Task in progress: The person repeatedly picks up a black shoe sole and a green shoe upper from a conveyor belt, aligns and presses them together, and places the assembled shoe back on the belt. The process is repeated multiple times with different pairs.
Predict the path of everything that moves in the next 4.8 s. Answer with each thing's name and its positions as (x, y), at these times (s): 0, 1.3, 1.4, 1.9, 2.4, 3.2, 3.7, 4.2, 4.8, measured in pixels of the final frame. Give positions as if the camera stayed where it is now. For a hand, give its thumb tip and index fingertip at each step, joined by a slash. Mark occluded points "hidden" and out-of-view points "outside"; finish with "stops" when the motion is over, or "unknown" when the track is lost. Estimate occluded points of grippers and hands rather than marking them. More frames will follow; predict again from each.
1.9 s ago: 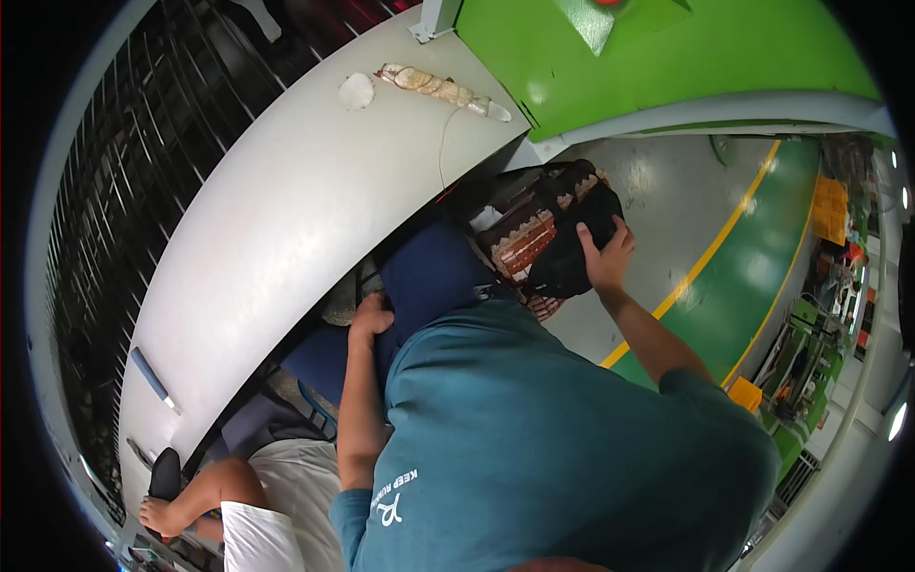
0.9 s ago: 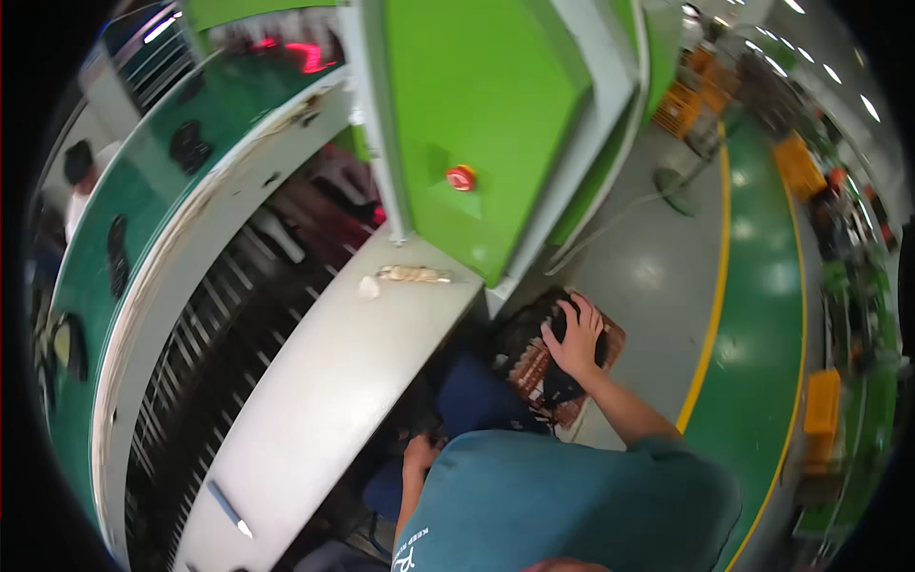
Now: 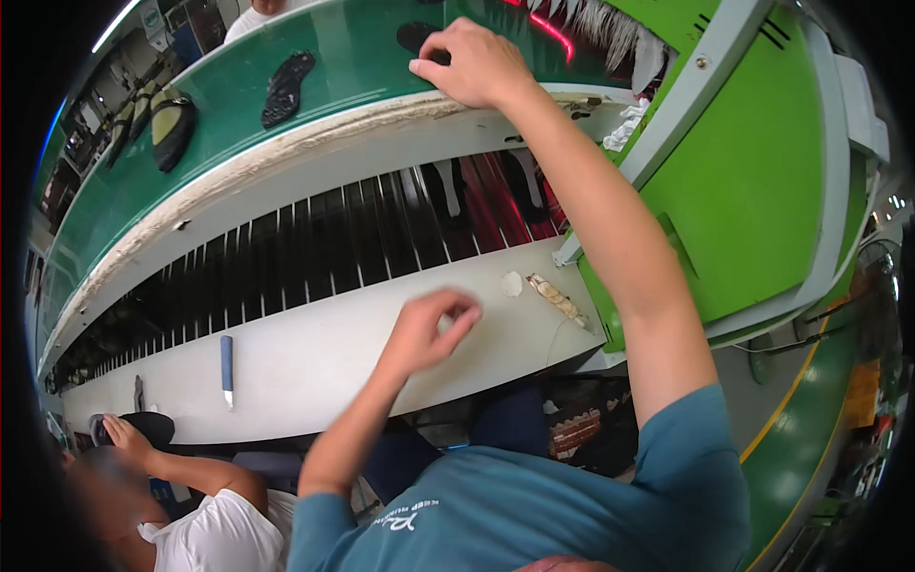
black shoe sole: (425, 40) (516, 11) (549, 25) (525, 302) (483, 356) (464, 282) stops
green and black shoe upper: (448, 192) (442, 320) (440, 317) (429, 344) (418, 349) (430, 333) (448, 341) (479, 339) (492, 335)
knife with tape-wrapped handle: (559, 300) (559, 300) (559, 300) (559, 300) (559, 300) (559, 300) (586, 265) (590, 340) (588, 336)
left hand: (476, 315)/(473, 310) (471, 296)/(442, 241) (460, 286)/(426, 238) (442, 332)/(427, 285) (429, 347)/(431, 301) (420, 315)/(423, 281) (453, 328)/(454, 293) (496, 341)/(496, 299) (509, 342)/(514, 301)
right hand: (419, 66)/(430, 52) (516, 15)/(510, 13) (534, 60)/(541, 47) (530, 330)/(512, 307) (494, 385)/(480, 368) (521, 301)/(536, 275) (572, 273)/(580, 257) (738, 357)/(629, 352) (718, 384)/(622, 355)

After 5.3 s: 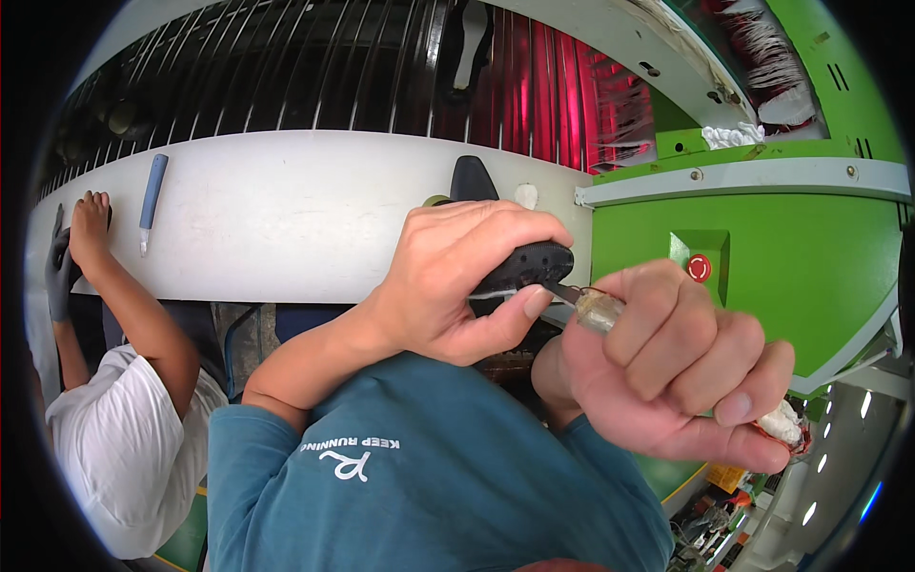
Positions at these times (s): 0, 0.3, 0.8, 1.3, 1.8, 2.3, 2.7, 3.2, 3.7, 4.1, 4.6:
green and black shoe upper: (512, 269) (522, 276) (533, 260) (530, 222) (541, 223) (546, 237) (555, 233) (551, 238) (552, 238) (552, 232) (543, 240)
knife with tape-wrapped handle: (672, 355) (680, 368) (680, 342) (730, 267) (800, 321) (775, 328) (740, 278) (734, 276) (735, 271) (725, 292) (803, 304)
left hand: (538, 291)/(555, 238) (547, 302)/(563, 245) (545, 280)/(569, 224) (542, 233)/(562, 186) (554, 230)/(575, 187) (558, 248)/(579, 210) (566, 246)/(590, 208) (569, 251)/(582, 209) (572, 247)/(587, 207) (570, 240)/(587, 201) (557, 235)/(572, 201)
right hand: (772, 473)/(726, 416) (769, 484)/(734, 430) (767, 475)/(727, 383) (799, 362)/(727, 286) (797, 321)/(748, 266) (804, 349)/(762, 306) (812, 337)/(762, 293) (815, 350)/(766, 304) (809, 339)/(751, 294) (800, 374)/(749, 299) (773, 294)/(732, 259)

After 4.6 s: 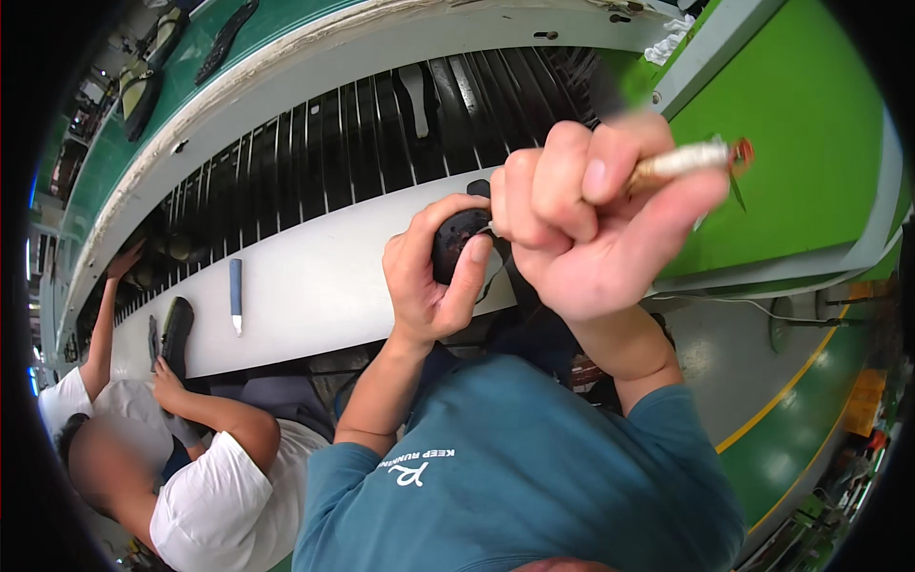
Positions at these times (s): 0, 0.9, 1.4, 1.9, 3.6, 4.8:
black shoe sole: (512, 265) (512, 265) (512, 265) hidden (556, 245) (473, 315)
green and black shoe upper: (466, 246) (474, 247) (479, 248) (464, 263) (452, 250) (447, 257)
knife with tape-wrapped handle: (629, 179) (533, 283) (652, 158) (584, 127) hidden (589, 232)
left hand: (484, 236)/(476, 201) (508, 251)/(488, 212) (489, 229)/(477, 194) (496, 251)/(473, 210) (455, 223)/(452, 183) (446, 290)/(467, 220)
right hand: (738, 191)/(601, 177) (751, 194)/(634, 189) (764, 172)/(682, 166) (586, 159)/(533, 109) (584, 196)/(579, 201) (478, 289)/(491, 307)

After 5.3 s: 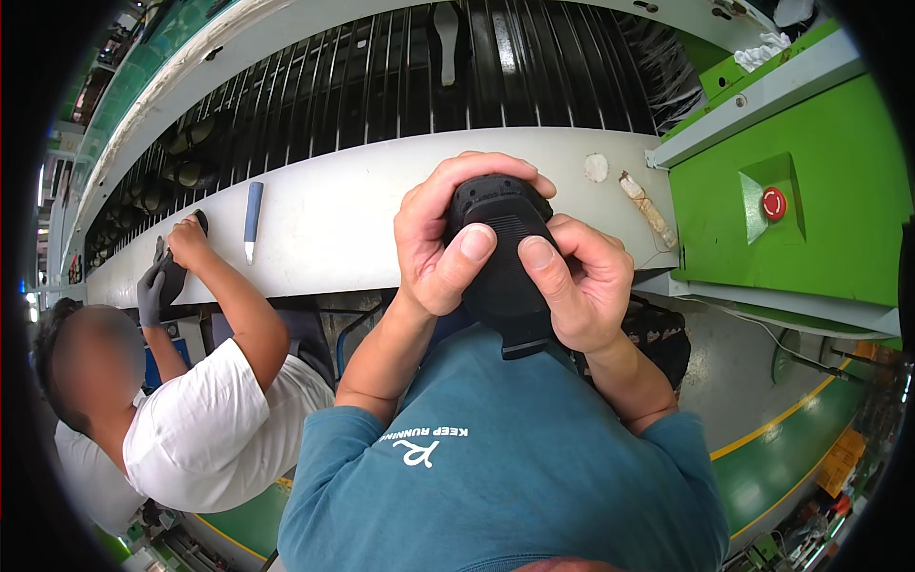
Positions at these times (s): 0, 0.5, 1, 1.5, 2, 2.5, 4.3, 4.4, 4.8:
black shoe sole: (512, 272) (511, 273) (508, 280) (509, 285) (511, 293) (522, 309) (514, 170) (515, 170) (514, 182)
green and black shoe upper: (495, 200) (495, 204) (492, 212) (492, 221) (493, 232) (500, 250) (480, 167) (480, 167) (483, 181)
left hand: (492, 232)/(521, 167) (491, 235)/(517, 171) (484, 245)/(516, 182) (492, 257)/(523, 190) (486, 262)/(523, 193) (506, 293)/(535, 211) (420, 90)/(501, 101) (423, 90)/(502, 102) (459, 134)/(493, 111)
right hand: (520, 247)/(530, 268) (516, 251)/(525, 266) (513, 261)/(523, 272) (514, 271)/(523, 279) (517, 277)/(530, 285) (534, 279)/(556, 306) (483, 127)/(514, 126) (485, 128)/(516, 125) (481, 165)/(515, 150)

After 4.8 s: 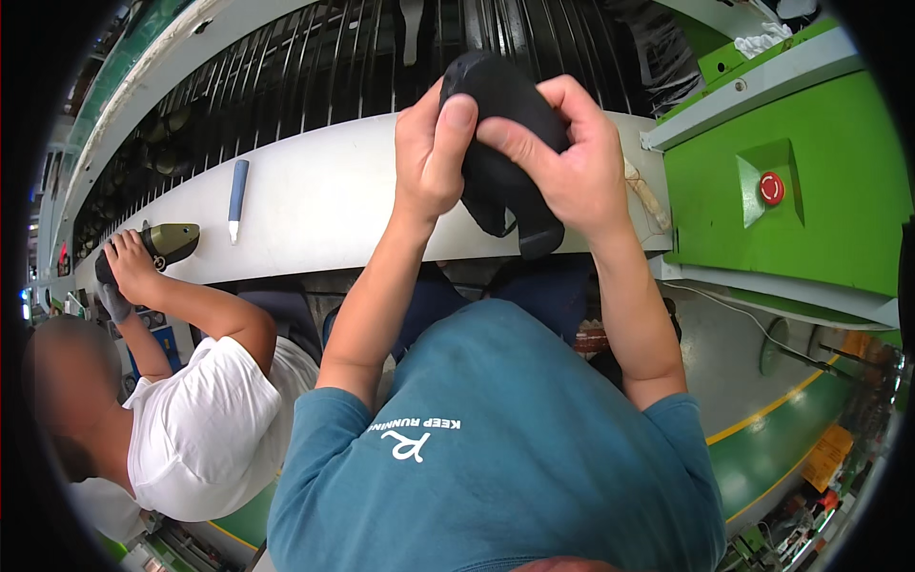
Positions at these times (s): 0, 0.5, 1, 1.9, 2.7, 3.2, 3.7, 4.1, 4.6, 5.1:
black shoe sole: (518, 150) (473, 236) (440, 262) (443, 279) (476, 174) (534, 233) (545, 249) (467, 158) (459, 145) (459, 143)
green and black shoe upper: (483, 150) (452, 204) (430, 232) (451, 234) (442, 146) (453, 172) (454, 169) (418, 126) (429, 128) (432, 130)
left hand: (462, 99)/(494, 81) (429, 231)/(476, 166) (409, 271)/(422, 201) (447, 274)/(451, 228) (447, 117)/(413, 93) (514, 174)/(438, 97) (514, 171)/(445, 96) (461, 115)/(396, 59) (328, 96)/(406, 42) (334, 91)/(418, 41)
right hand: (482, 133)/(517, 121) (450, 271)/(495, 224) (439, 272)/(468, 239) (463, 281)/(506, 246) (443, 169)/(478, 122) (486, 227)/(528, 214) (497, 215)/(530, 234) (439, 197)/(486, 126) (432, 160)/(469, 103) (439, 160)/(476, 100)

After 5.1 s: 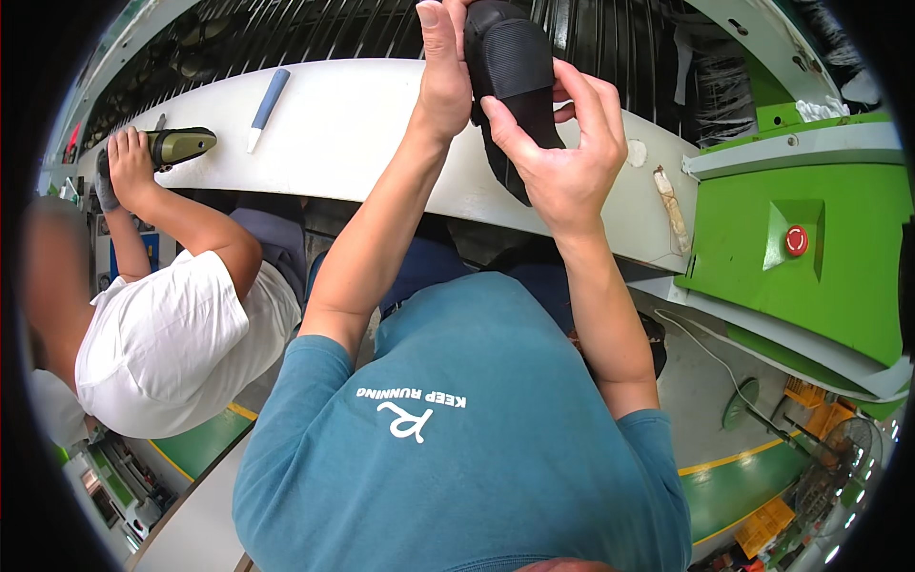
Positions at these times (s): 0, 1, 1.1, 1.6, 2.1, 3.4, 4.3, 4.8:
black shoe sole: (520, 100) (504, 141) (501, 161) (494, 192) (529, 192) (476, 205) (489, 214) (501, 216)
green and black shoe upper: (496, 79) (481, 97) (478, 109) (469, 126) (497, 120) (471, 172) (482, 176) (488, 178)
left hand: (413, 6)/outside (482, 89)/(480, 25) (468, 110)/(476, 42) (453, 153)/(471, 55) (487, 151)/(487, 50) (446, 193)/(425, 149) (474, 205)/(422, 153) (473, 206)/(424, 153)
right hand: (492, 111)/(550, 64) (499, 129)/(530, 90) (498, 132)/(520, 102) (494, 173)/(517, 153) (527, 153)/(549, 141) (486, 210)/(517, 176) (521, 202)/(543, 188) (563, 197)/(564, 168)

